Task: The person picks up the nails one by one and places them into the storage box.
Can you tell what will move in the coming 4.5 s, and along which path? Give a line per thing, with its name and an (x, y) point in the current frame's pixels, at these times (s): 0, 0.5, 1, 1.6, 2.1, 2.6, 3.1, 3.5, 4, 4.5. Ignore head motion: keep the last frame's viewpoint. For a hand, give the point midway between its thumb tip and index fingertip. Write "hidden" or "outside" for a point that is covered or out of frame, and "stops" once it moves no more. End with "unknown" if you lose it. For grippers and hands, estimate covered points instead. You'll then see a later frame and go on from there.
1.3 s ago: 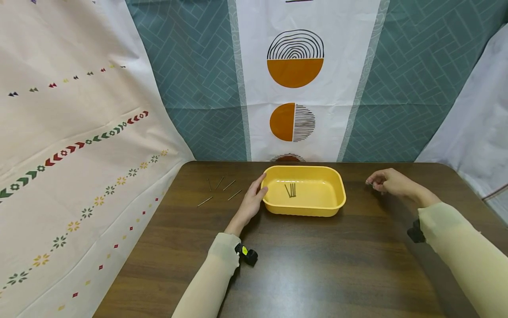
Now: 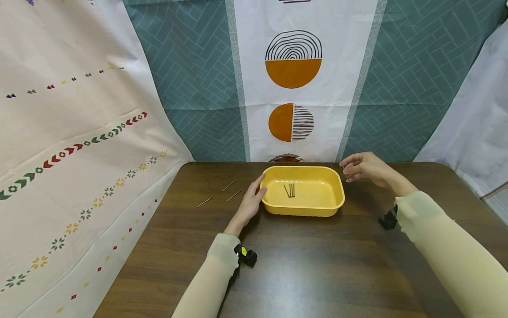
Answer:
thin metal nail: (344, 171) (333, 171) (324, 172) (314, 174) (306, 179) (300, 183) (297, 186) (297, 188) stops
right hand: (341, 168) (330, 168) (321, 168) (312, 172) (304, 176) (297, 179) (295, 181) (294, 184) stops

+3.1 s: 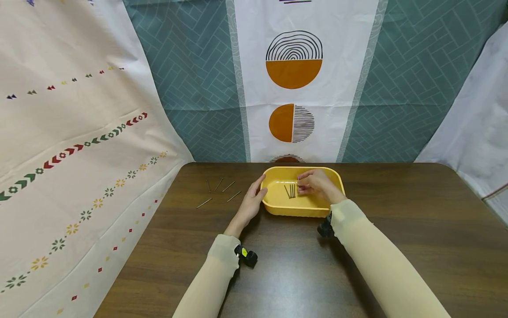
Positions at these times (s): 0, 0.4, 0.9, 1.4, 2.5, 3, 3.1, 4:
right hand: (295, 182) (294, 185) (295, 187) (295, 187) (295, 183) (296, 178) (297, 176) (309, 175)

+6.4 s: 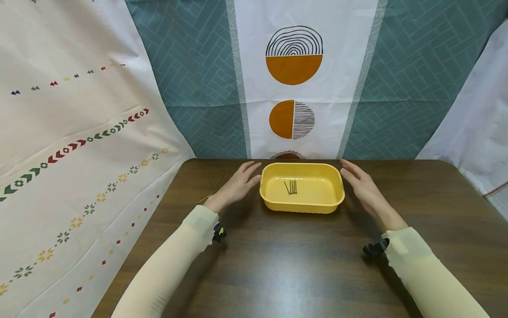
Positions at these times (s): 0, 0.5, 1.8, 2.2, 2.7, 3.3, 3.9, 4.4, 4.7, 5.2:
thin metal nail: (236, 191) (236, 191) (236, 191) (236, 191) (236, 191) (237, 189) (237, 190) (238, 187) (238, 185) (244, 180)
left hand: (258, 170) (249, 175) (237, 189) (238, 188) (237, 189) (235, 188) (232, 189) (236, 187) (237, 184) (243, 177)
right hand: (340, 164) (342, 168) (336, 176) stops

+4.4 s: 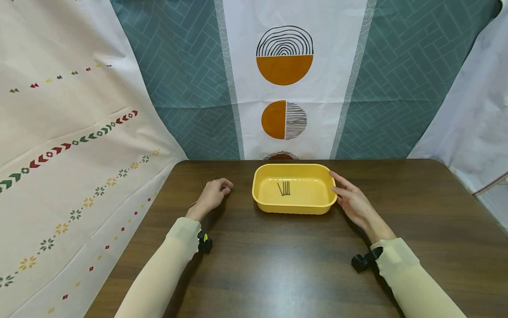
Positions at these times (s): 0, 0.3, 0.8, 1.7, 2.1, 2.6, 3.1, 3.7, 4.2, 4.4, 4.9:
thin metal nail: (230, 189) (231, 187) (236, 181) (246, 176) (255, 172) (265, 171) (274, 171) (284, 173) (286, 175) (287, 177) (289, 180)
left hand: (228, 188) (230, 185) (235, 179) (245, 174) (254, 169) (264, 168) (272, 169) (282, 169) (285, 170) (286, 172) (290, 177)

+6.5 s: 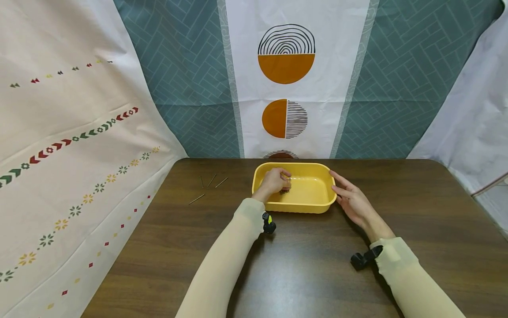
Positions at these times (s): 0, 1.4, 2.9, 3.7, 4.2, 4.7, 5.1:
left hand: (290, 181) (257, 157) (221, 165) (222, 174) (223, 179) stops

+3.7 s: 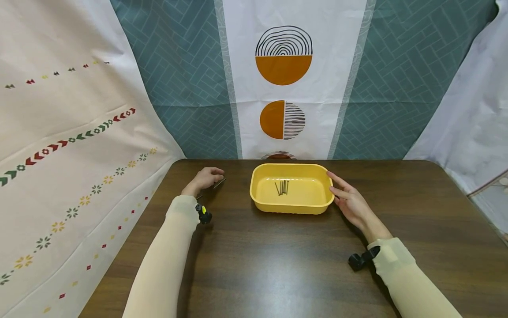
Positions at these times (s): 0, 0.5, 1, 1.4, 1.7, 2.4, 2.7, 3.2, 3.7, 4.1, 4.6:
thin metal nail: (220, 183) (221, 181) (223, 182) (225, 181) (226, 178) (232, 175) (236, 172) (248, 168) (257, 167) (264, 169) (272, 170)
left hand: (220, 175) (220, 180) (221, 180) (222, 179) (225, 178) (230, 174) (234, 170) (247, 167) (255, 166) (263, 168) (270, 168)

